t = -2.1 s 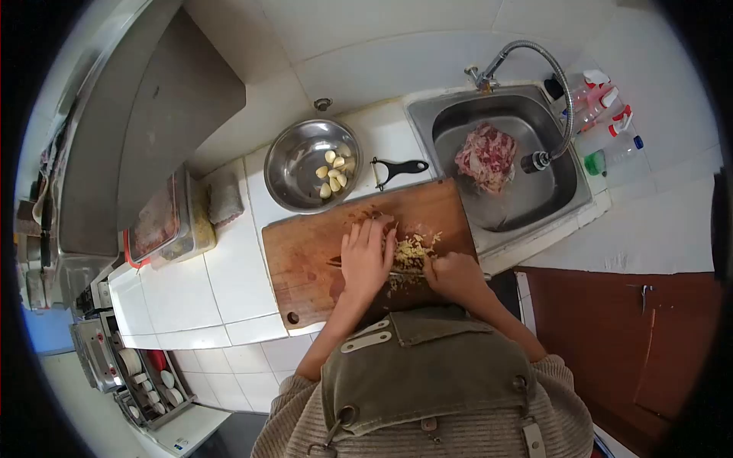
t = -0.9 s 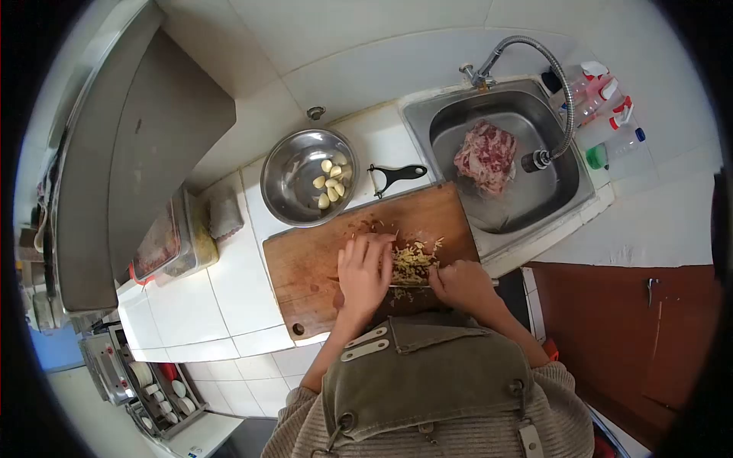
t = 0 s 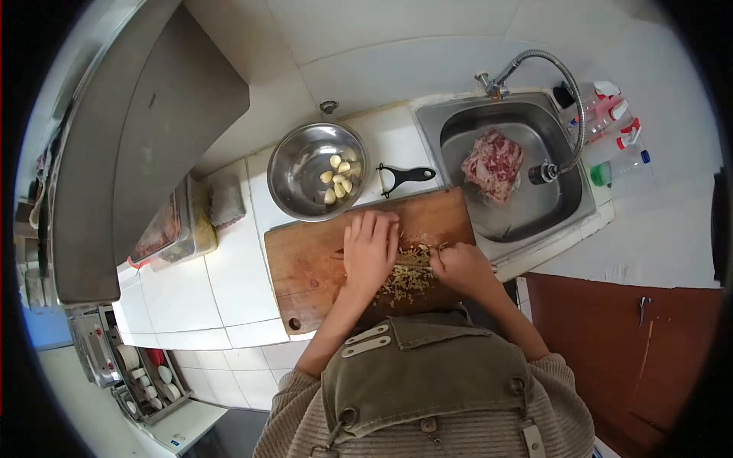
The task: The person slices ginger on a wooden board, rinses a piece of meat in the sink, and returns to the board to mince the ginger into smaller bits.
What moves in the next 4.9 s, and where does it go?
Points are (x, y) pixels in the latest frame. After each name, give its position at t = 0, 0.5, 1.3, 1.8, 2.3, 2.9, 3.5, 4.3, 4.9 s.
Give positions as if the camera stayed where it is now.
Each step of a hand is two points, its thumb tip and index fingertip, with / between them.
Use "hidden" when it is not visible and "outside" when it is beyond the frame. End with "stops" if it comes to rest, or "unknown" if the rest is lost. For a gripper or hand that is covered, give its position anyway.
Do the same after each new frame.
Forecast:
kitchen knife: (402, 258) (398, 262) (403, 251) (400, 261) (399, 284) (403, 283) (405, 264) (405, 272) (397, 277)
left hand: (391, 223)/(391, 215) (389, 221)/(387, 210) (398, 212)/(395, 197) (395, 223)/(394, 211) (395, 245)/(390, 236) (397, 248)/(391, 235) (398, 223)/(400, 203) (397, 234)/(402, 222) (372, 228)/(369, 214)
right hand: (432, 251)/(446, 263) (429, 248)/(444, 259) (433, 240)/(447, 253) (429, 251)/(443, 262) (428, 268)/(444, 282) (430, 271)/(446, 282) (434, 251)/(448, 261) (431, 259)/(447, 274) (427, 264)/(442, 276)

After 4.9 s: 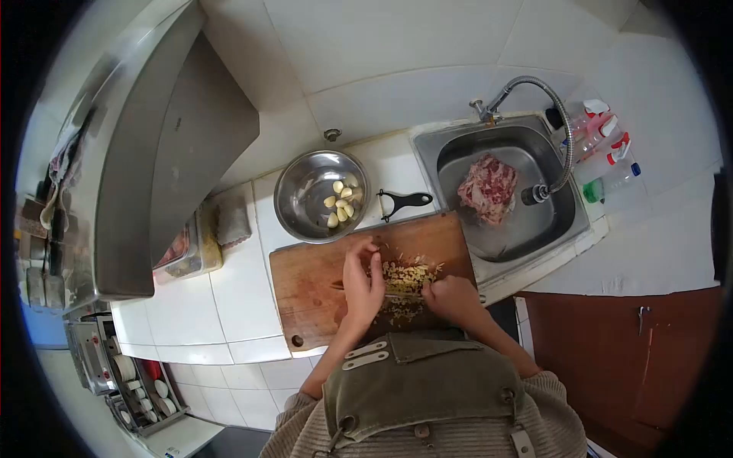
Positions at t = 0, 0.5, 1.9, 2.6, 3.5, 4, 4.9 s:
kitchen knife: (396, 295) (407, 250) (399, 291) (398, 298) (397, 288) (397, 287) (400, 306)
left hand: (373, 250)/(370, 236) (400, 216)/(404, 203) (380, 248)/(385, 237) (381, 255)/(382, 246) (382, 244)/(383, 232) (381, 241)/(383, 232) (382, 267)/(388, 255)
right hand: (425, 283)/(439, 295) (436, 244)/(449, 257) (429, 281)/(442, 294) (426, 286)/(439, 299) (427, 278)/(441, 292) (426, 277)/(439, 292) (428, 293)/(442, 309)

